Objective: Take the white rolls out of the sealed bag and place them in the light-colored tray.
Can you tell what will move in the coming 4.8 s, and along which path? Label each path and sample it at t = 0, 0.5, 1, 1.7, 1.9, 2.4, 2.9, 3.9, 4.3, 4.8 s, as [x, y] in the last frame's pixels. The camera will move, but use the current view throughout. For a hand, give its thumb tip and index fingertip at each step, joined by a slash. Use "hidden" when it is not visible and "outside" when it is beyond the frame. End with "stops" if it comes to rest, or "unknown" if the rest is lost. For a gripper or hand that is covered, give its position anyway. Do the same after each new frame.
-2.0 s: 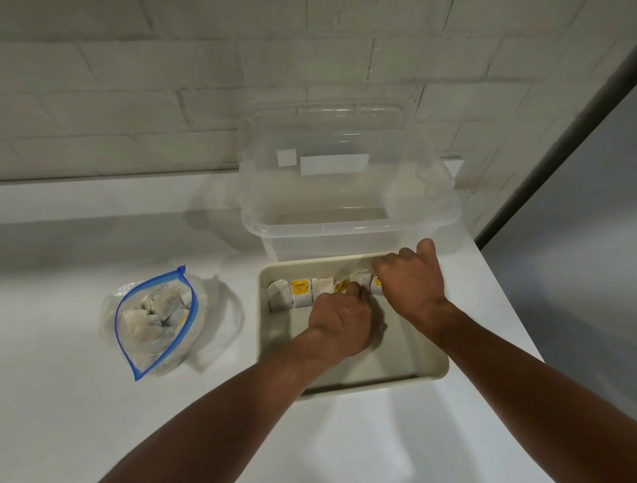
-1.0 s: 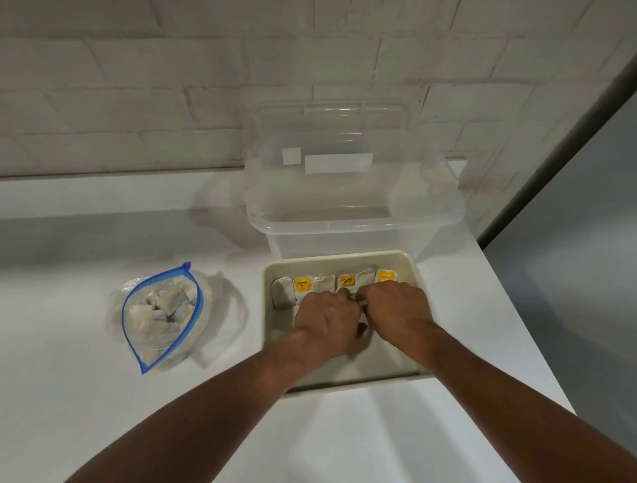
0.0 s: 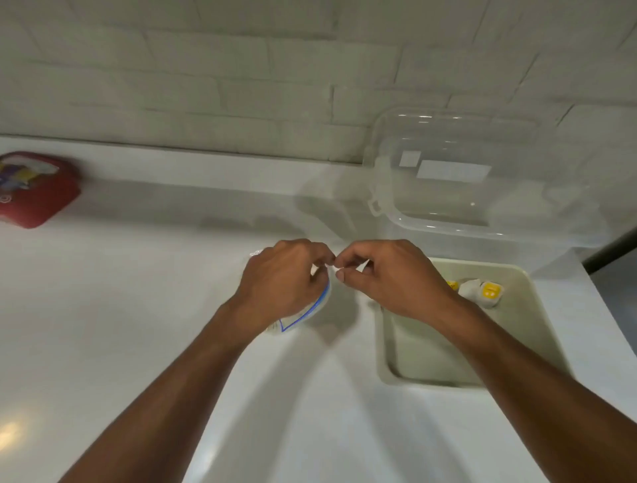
clear zip bag with blue seal: [299, 307] [288, 298] [288, 294] [291, 305] [289, 302] [288, 306] [284, 309] [290, 296] stops
white roll with yellow tag: hidden hidden hidden hidden hidden [311, 276] [318, 273] [416, 267] [447, 290] [425, 303]
white roll with yellow tag: hidden hidden hidden hidden hidden hidden [290, 263] [387, 266] [405, 280] [398, 296]
left hand: [320, 265]/[333, 260] [277, 297]/[283, 283] [289, 285]/[282, 276] [293, 306]/[294, 296] [289, 300]/[292, 294] [287, 296]/[287, 292] [295, 273]/[298, 262] [391, 279]/[390, 268] [411, 275]/[403, 268] [399, 278]/[399, 281]
right hand: [338, 270]/[338, 268] [314, 294]/[311, 290] [309, 283]/[309, 279] [298, 302]/[312, 296] [299, 299]/[308, 295] [311, 269]/[309, 262] [317, 271]/[308, 263] [414, 256]/[408, 251] [444, 278]/[441, 276] [423, 294]/[426, 290]

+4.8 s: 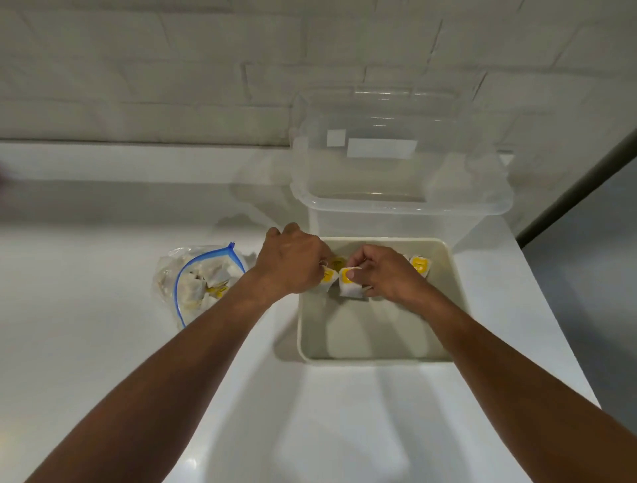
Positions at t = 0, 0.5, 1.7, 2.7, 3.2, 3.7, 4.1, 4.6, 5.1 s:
clear zip bag with blue seal: [201, 285] [201, 285] [201, 285] [201, 285] [197, 300] [206, 290] [198, 293] stops
white roll with yellow tag: [350, 283] [340, 296] [336, 273] stops
white roll with yellow tag: [326, 278] [319, 292] [313, 271] [311, 270] [310, 270] [310, 270] [310, 270] hidden hidden
left hand: [320, 261]/[323, 263] [312, 268]/[309, 267] [330, 306]/[329, 281] [327, 272]/[324, 258] [206, 286]/[206, 284] [212, 269]/[199, 266] [211, 256]/[214, 255] [226, 263]/[219, 259] [223, 255]/[222, 251]
right hand: [347, 274]/[350, 270] [340, 290]/[345, 284] [345, 278]/[357, 280] [330, 288]/[337, 286] [215, 284]/[199, 287] [220, 274]/[220, 251] [213, 261]/[216, 244] [224, 240]/[226, 245] [224, 251]/[228, 246]

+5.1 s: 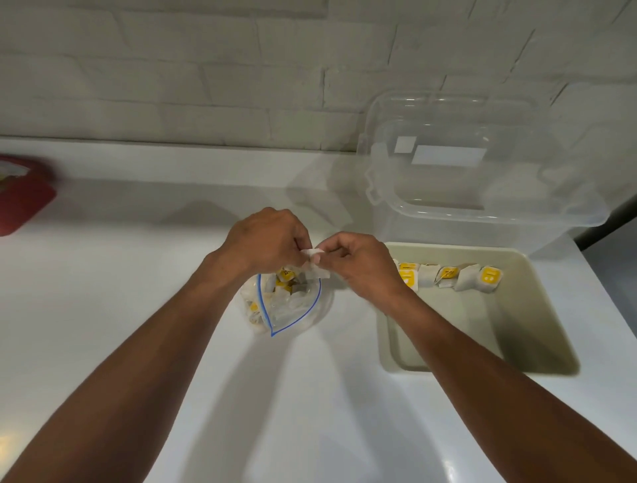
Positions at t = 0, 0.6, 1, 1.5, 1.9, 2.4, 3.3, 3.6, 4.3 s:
clear zip bag with blue seal: [287, 295] [290, 291] [292, 288] [279, 281] stops
plain white roll: [315, 259] [332, 267] [338, 265] [355, 262] [417, 277] [506, 286] [484, 297] [466, 292] [453, 288]
plain white roll: hidden hidden hidden [308, 237] [399, 251] [467, 270] [445, 294] [443, 287] [437, 285]
left hand: [308, 260]/[309, 256] [302, 269]/[297, 267] [299, 264]/[296, 269] [306, 255]/[303, 242] [401, 248]/[396, 233] [472, 267]/[470, 264] [444, 275]/[445, 276] [442, 273]/[440, 270] [428, 261]/[425, 269]
right hand: [313, 256]/[315, 251] [334, 252]/[336, 255] [338, 253]/[341, 257] [358, 249]/[358, 253] [421, 254]/[418, 257] [511, 274]/[515, 278] [492, 295]/[492, 292] [472, 290]/[473, 289] [461, 269]/[462, 273]

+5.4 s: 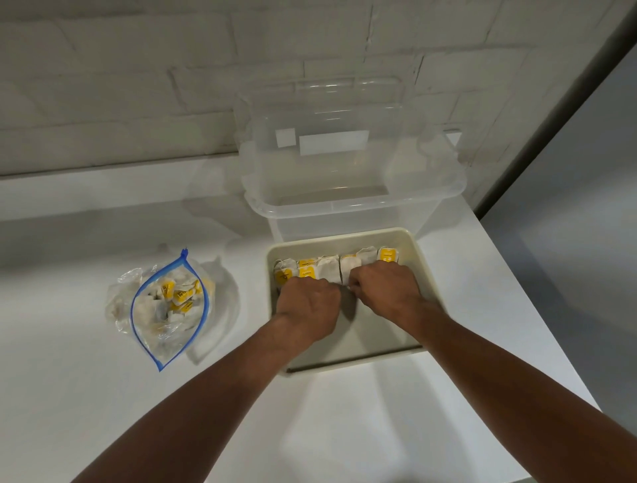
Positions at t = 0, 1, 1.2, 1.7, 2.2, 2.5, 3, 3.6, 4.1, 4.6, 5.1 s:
clear zip bag with blue seal: [163, 309] [163, 309] [163, 309] [161, 308] [193, 322] [198, 325] [189, 327] [189, 334] stops
plain white roll: hidden hidden hidden hidden hidden hidden hidden [183, 309] [179, 317] [174, 327] [161, 323]
white roll with yellow tag: hidden hidden hidden hidden hidden hidden hidden hidden hidden [205, 315] [186, 308]
left hand: [332, 298]/[331, 284] [288, 287]/[279, 270] [230, 295]/[227, 283] [164, 351]/[173, 336] [189, 330]/[195, 324] [197, 340]/[204, 327] [180, 325]/[190, 315] [177, 309]/[179, 304] [177, 310]/[177, 308] [163, 310]/[166, 307] [160, 309]/[159, 308]
right hand: [355, 280]/[352, 281] [313, 297]/[314, 298] [265, 307]/[268, 307] [203, 315]/[177, 307] [222, 316]/[213, 301] [222, 322]/[216, 318] [199, 327]/[204, 322] [201, 291]/[198, 302] [213, 316]/[220, 318] [205, 325]/[216, 311] [189, 296]/[199, 297]

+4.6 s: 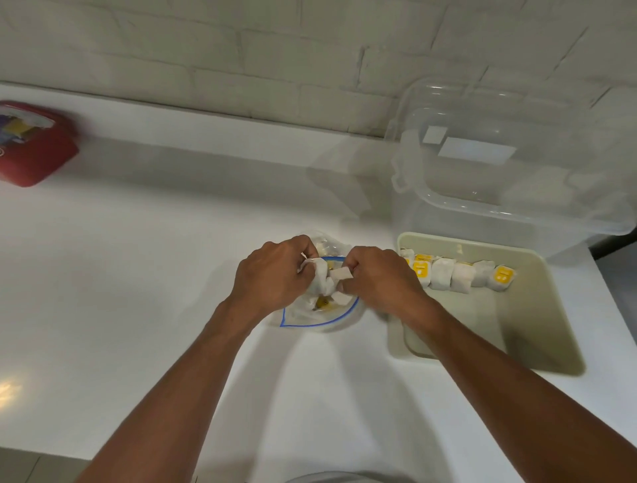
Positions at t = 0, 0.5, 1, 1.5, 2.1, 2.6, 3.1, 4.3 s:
plain white roll: [317, 276] [319, 269] [337, 261] [459, 259] [488, 284] [484, 283] [485, 272] [484, 277]
white roll with yellow tag: [341, 275] [346, 262] [399, 256] [536, 258] [504, 281] [503, 282] [500, 281] [505, 279]
left hand: [309, 259]/[310, 257] [317, 256]/[317, 255] [341, 243]/[344, 246] [467, 249]/[467, 247] [491, 278]/[493, 273] [489, 275]/[486, 265] [479, 287]/[472, 278] [486, 299]/[481, 279]
right hand: [337, 283]/[349, 274] [351, 253]/[357, 256] [404, 259]/[405, 249] [543, 259]/[546, 256] [522, 281]/[514, 282] [542, 296]/[539, 293] [540, 297]/[532, 289] [516, 294]/[505, 291]

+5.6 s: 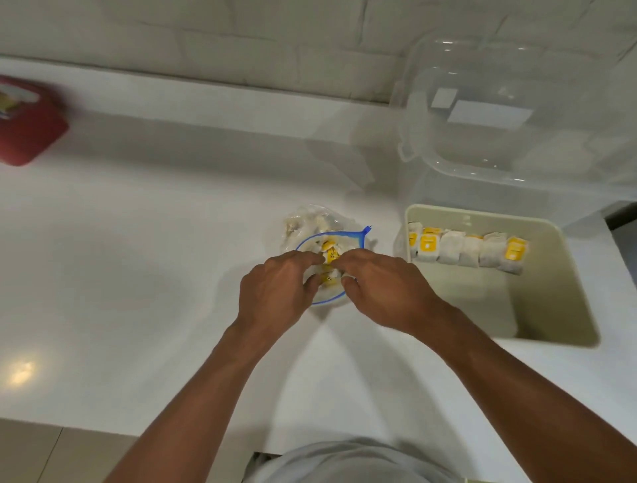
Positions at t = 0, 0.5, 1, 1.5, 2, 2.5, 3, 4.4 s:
clear zip bag with blue seal: [324, 253] [315, 263] [310, 262] [304, 271] stops
white roll with yellow tag: hidden hidden [326, 268] [335, 259] [334, 249] [331, 236] [308, 225] [311, 225]
left hand: [317, 269]/[321, 253] [308, 277]/[305, 262] [301, 255]/[299, 258] [326, 260]/[324, 234] [347, 276]/[347, 234] [335, 256]/[330, 243] [318, 233]/[310, 226] [319, 222]/[320, 224]
right hand: [344, 273]/[329, 260] [340, 267]/[322, 261] [326, 265]/[318, 259] [328, 259]/[329, 249] [321, 253]/[332, 218] [321, 237]/[327, 204] [328, 261]/[324, 267] [334, 252]/[340, 230]

